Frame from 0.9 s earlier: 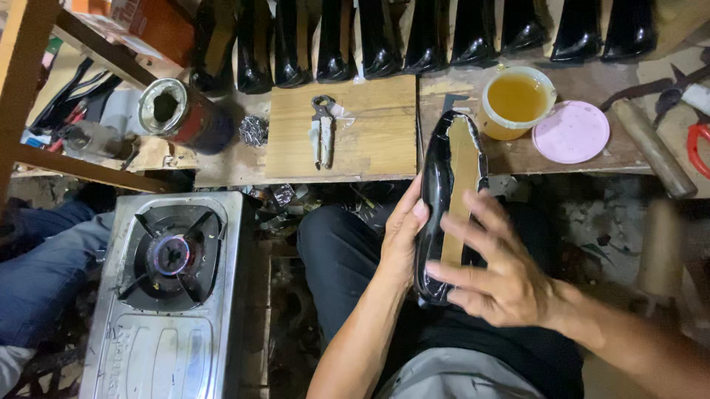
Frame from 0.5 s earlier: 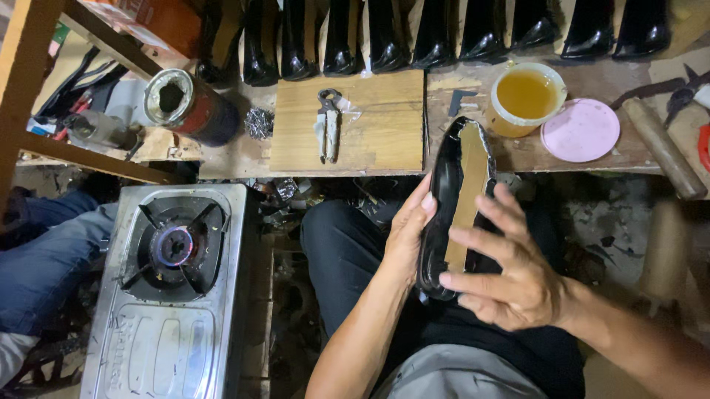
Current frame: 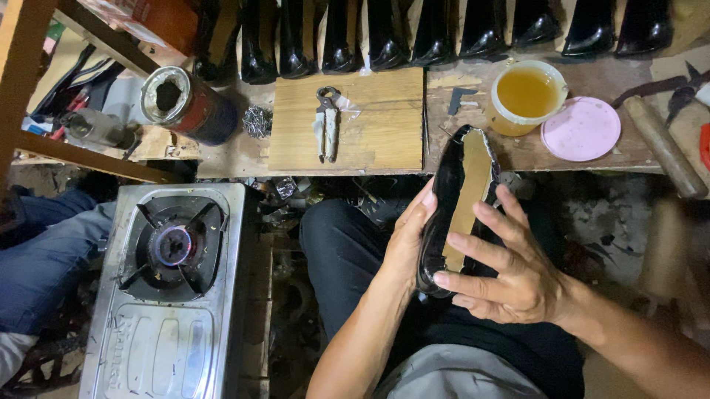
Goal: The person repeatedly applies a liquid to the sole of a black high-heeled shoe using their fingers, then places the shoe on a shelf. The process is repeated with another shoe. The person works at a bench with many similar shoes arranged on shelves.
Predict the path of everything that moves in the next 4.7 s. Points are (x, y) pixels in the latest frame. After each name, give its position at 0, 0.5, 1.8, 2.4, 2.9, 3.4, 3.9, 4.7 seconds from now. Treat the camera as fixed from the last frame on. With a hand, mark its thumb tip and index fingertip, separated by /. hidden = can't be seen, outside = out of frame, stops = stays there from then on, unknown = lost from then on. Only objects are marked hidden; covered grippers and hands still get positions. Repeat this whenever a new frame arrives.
black shoe with tan sole: (458, 211) (451, 207) (442, 244) (444, 248) (437, 237) (407, 222) (426, 216) (457, 199)
left hand: (431, 197)/(451, 169) (423, 192)/(441, 163) (427, 253)/(431, 193) (437, 261)/(437, 199) (420, 244)/(415, 190) (352, 217)/(418, 202) (378, 222)/(411, 178) (414, 204)/(436, 171)
right hand: (458, 306)/(439, 283) (463, 307)/(446, 285) (470, 209)/(461, 176) (468, 207)/(454, 189) (477, 213)/(464, 187) (503, 194)/(489, 153) (505, 119)/(526, 110) (449, 281)/(432, 259)

